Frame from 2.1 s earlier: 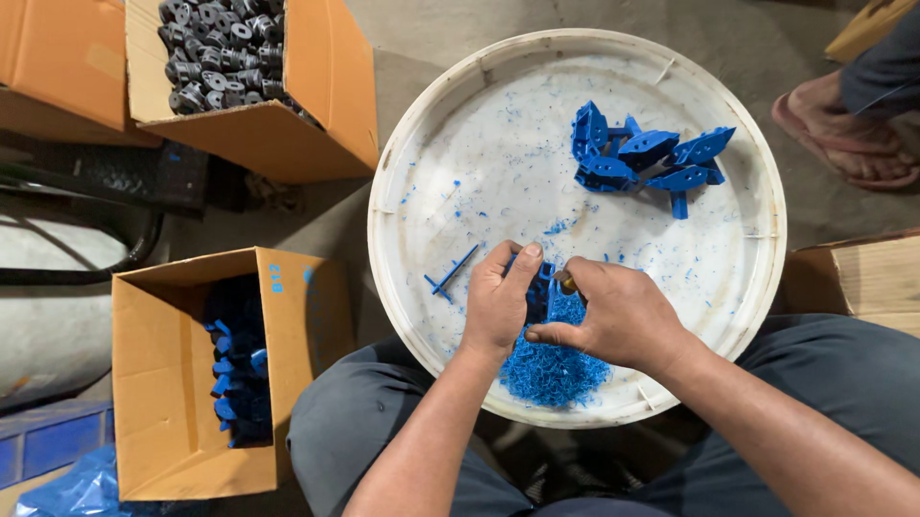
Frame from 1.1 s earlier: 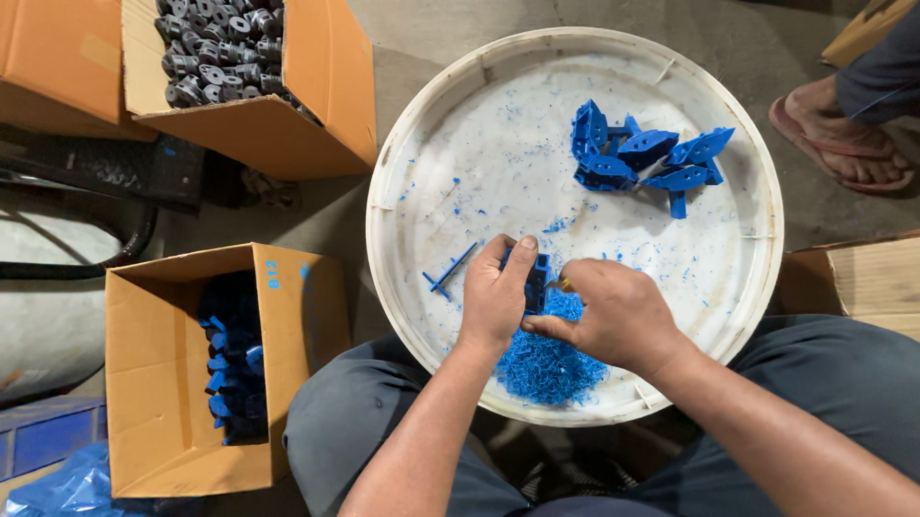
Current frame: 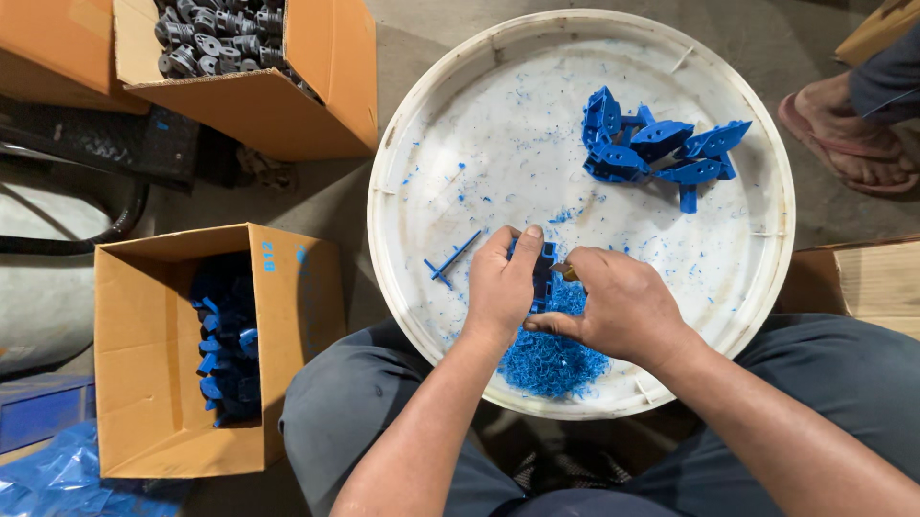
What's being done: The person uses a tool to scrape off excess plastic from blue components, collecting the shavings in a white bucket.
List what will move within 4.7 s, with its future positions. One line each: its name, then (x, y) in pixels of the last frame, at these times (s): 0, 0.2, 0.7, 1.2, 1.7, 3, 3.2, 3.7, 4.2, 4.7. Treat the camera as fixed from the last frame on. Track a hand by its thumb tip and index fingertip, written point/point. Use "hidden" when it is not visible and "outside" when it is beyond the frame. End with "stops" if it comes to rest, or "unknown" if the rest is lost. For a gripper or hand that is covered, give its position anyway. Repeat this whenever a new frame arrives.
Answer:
blue plastic component: (542, 276) (542, 276) (546, 274) (544, 269) (539, 267) (544, 246) (542, 245) (554, 282) (537, 262) (546, 265)
yellow-handled scraping knife: (568, 270) (568, 273) (567, 269) (569, 275) (567, 283) (582, 275) (595, 268) (578, 255) (567, 287) (585, 267)
left hand: (536, 228)/(540, 253) (535, 230)/(540, 255) (536, 228)/(537, 253) (535, 225)/(536, 254) (526, 220)/(533, 247) (508, 220)/(523, 222) (513, 218)/(524, 221) (549, 234)/(552, 250) (518, 216)/(522, 235) (526, 218)/(527, 240)
right hand: (534, 329)/(570, 278) (534, 326)/(570, 280) (538, 322)/(571, 275) (535, 319)/(573, 281) (529, 317)/(580, 295) (551, 278)/(583, 298) (576, 267)/(584, 287) (582, 247)/(589, 252) (569, 287)/(574, 285) (549, 303)/(578, 275)

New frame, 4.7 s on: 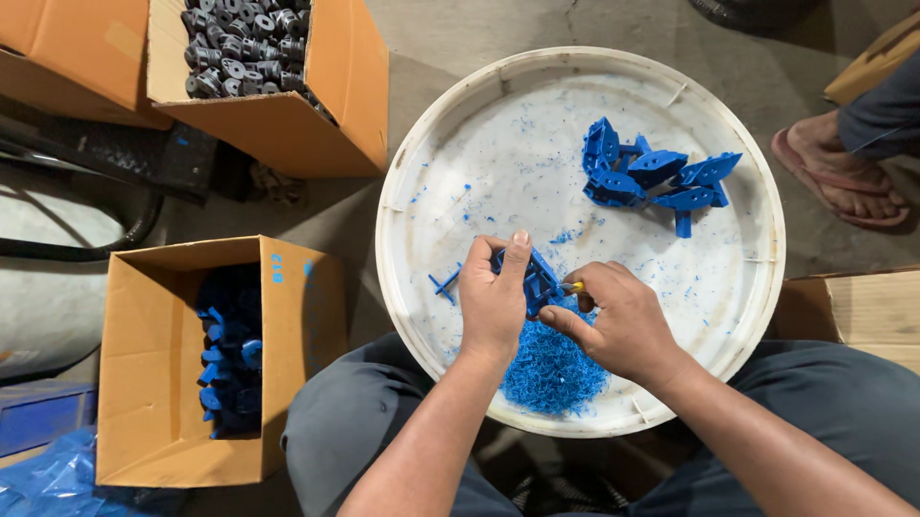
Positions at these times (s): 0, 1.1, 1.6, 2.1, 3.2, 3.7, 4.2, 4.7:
blue plastic component: (538, 283) (545, 285) (542, 282) (537, 286) (536, 288) (535, 292) (548, 294) (534, 311)
yellow-handled scraping knife: (575, 287) (577, 290) (577, 290) (570, 295) (566, 300) (569, 307) (588, 280) (556, 300)
left hand: (521, 237)/(520, 259) (532, 239)/(522, 269) (531, 237)/(522, 267) (528, 239)/(527, 264) (532, 241)/(528, 268) (525, 242)/(522, 265) (535, 258)/(534, 244) (538, 256)/(539, 251)
right hand: (540, 321)/(569, 294) (546, 320)/(575, 295) (543, 319)/(568, 288) (536, 331)/(568, 293) (528, 334)/(568, 300) (530, 336)/(568, 310) (561, 291)/(567, 285) (558, 301)/(552, 296)

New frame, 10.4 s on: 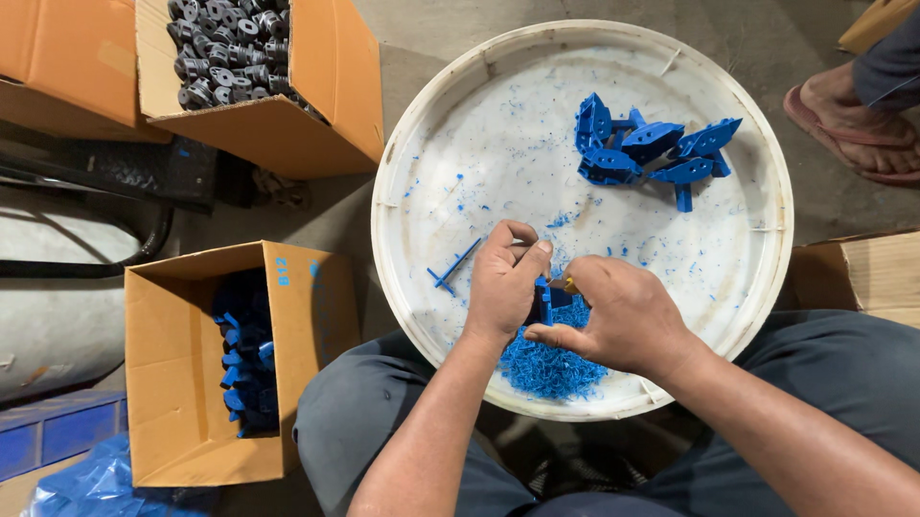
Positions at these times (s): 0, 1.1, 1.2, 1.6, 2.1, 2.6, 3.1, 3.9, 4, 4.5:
blue plastic component: (542, 300) (540, 299) (542, 297) (543, 296) (543, 294) (542, 290) (544, 292) (544, 284) stops
yellow-handled scraping knife: (569, 283) (568, 304) (568, 289) (567, 292) (568, 296) (572, 299) (572, 303) (579, 293) (594, 276) (585, 261)
left hand: (546, 245)/(539, 245) (542, 244)/(535, 243) (542, 243)/(535, 241) (543, 241)/(538, 238) (545, 239)/(538, 238) (542, 235)/(535, 234) (542, 238)/(533, 238) (533, 232)/(531, 233) stops
right hand: (531, 340)/(576, 294) (531, 338)/(576, 312) (532, 338)/(574, 301) (532, 336)/(577, 303) (531, 333)/(578, 308) (531, 332)/(587, 308) (533, 334)/(588, 315) (547, 310)/(586, 307) (559, 290)/(582, 291) (548, 305)/(585, 271)

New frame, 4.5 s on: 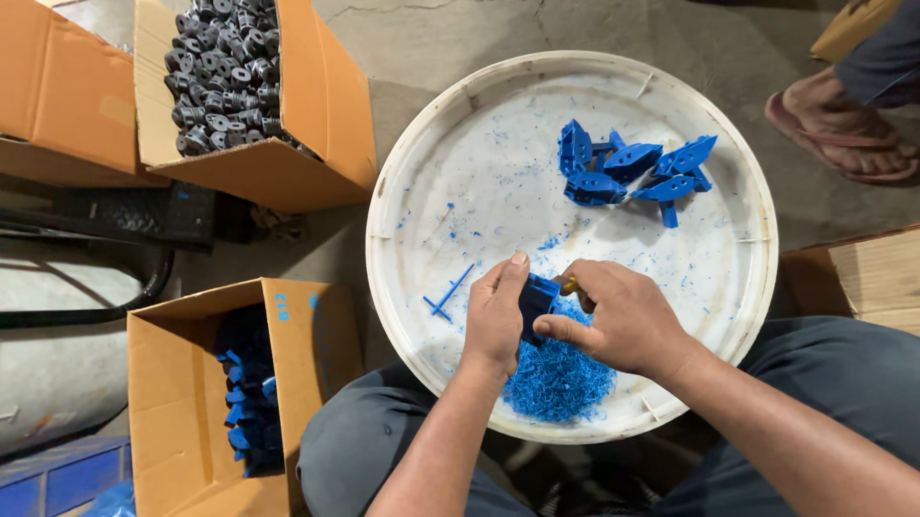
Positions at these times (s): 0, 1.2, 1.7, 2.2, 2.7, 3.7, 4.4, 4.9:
blue plastic component: (536, 306) (547, 309) (548, 304) (533, 297) (543, 277) (531, 300) stops
yellow-handled scraping knife: (569, 284) (574, 293) (572, 307) (574, 304) (577, 294) (556, 309) stops
left hand: (517, 257)/(533, 282) (531, 259)/(538, 297) (532, 256)/(538, 294) (516, 256)/(525, 281) (542, 282)/(537, 282) (504, 251)/(514, 278) (509, 250)/(514, 284) (515, 250)/(520, 285)
right hand: (536, 330)/(570, 293) (543, 355)/(583, 301) (540, 348)/(588, 318) (549, 327)/(586, 321) (547, 314)/(595, 311) (564, 310)/(558, 305) (555, 315)/(553, 303) (555, 319)/(556, 306)

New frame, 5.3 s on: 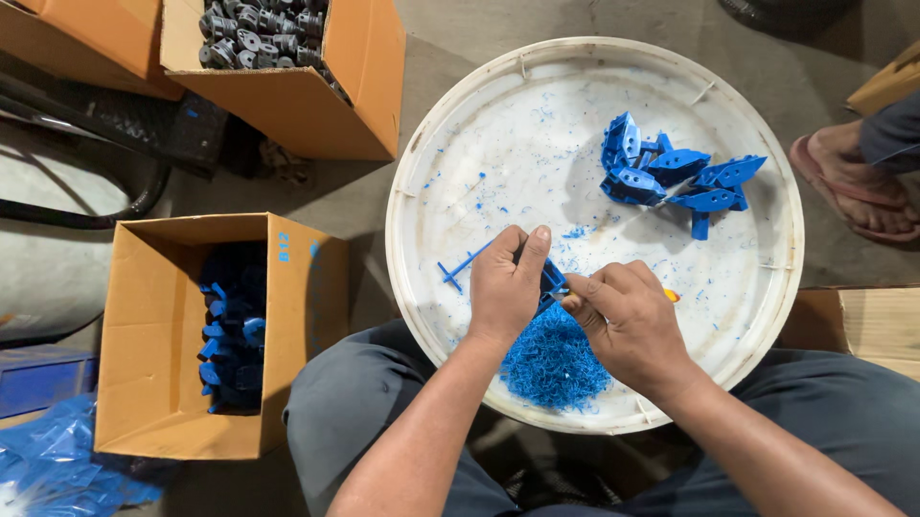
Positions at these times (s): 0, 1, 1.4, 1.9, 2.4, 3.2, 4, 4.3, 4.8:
yellow-handled scraping knife: (574, 297) (613, 274) (591, 281) (580, 284) (578, 289) (573, 291) (575, 295) (576, 299) (575, 304)
left hand: (546, 229)/(535, 268) (551, 239)/(549, 254) (553, 240)/(547, 264) (556, 242)/(549, 265) (557, 241)/(547, 266) (547, 235)/(539, 261) stops
right hand: (563, 302)/(567, 280) (602, 277)/(592, 264) (549, 329)/(582, 282) (546, 333)/(584, 293) (539, 334)/(587, 304) (538, 335)/(581, 306) (537, 329)/(582, 306) (538, 330)/(582, 312) (538, 329)/(582, 320)

